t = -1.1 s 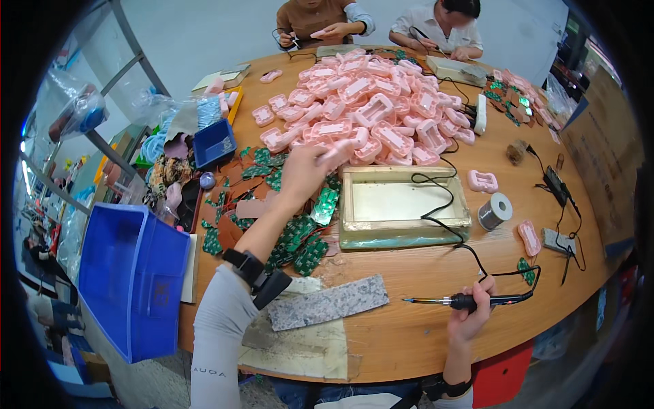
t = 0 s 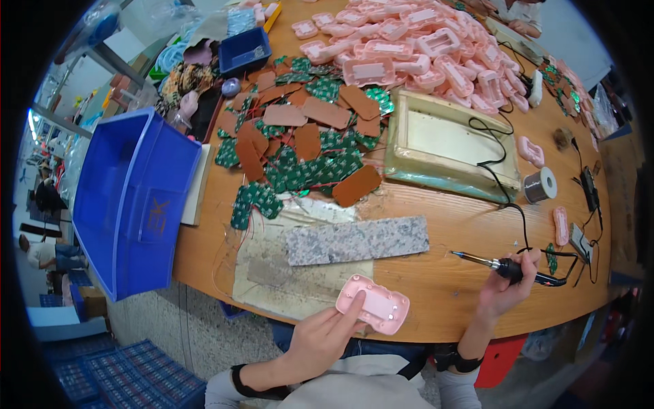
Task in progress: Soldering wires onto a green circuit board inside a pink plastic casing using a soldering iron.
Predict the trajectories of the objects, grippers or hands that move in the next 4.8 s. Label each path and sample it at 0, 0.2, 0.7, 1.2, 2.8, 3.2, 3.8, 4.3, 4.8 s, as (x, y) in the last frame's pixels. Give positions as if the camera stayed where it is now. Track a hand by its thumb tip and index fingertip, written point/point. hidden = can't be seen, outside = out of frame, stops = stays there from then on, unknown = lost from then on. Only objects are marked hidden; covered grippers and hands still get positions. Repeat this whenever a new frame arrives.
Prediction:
black soldering iron: (508, 269) (506, 268) (502, 269) (487, 269) (462, 280) (461, 280) (460, 278) (470, 286) (465, 287)
pink plastic casing: (373, 304) (374, 304) (378, 278) (381, 277) stops
left hand: (356, 326)/(360, 295) (365, 325)/(366, 308) (369, 302)/(376, 286) (286, 290)/(268, 275) (375, 294)/(375, 284) (374, 294)/(375, 283) (373, 293)/(373, 282) (376, 299)/(377, 290) (377, 298)/(378, 289)
right hand: (526, 253)/(524, 263) (527, 251)/(523, 263) (522, 250)/(520, 265) (509, 253)/(504, 267) (479, 264)/(488, 275) (477, 264)/(487, 274) (477, 259)/(487, 271) (489, 265)/(497, 278) (487, 263)/(492, 278)

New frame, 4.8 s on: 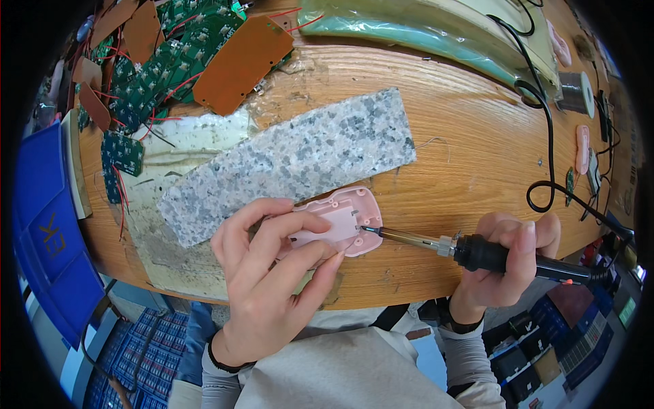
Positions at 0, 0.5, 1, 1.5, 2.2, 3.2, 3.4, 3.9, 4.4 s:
pink plastic casing: (334, 224) (334, 224) (334, 224) (322, 225) (322, 231) stops
green circuit board with wires: hidden hidden hidden hidden hidden (222, 218) (226, 212) (222, 226) (241, 293)
right hand: (523, 220)/(524, 244) (517, 223)/(523, 248) (516, 242)/(522, 263) (533, 243)/(530, 254) (524, 226)/(522, 252) (520, 227)/(520, 249) (521, 230)/(524, 251) (523, 233)/(526, 254) (529, 224)/(529, 248)

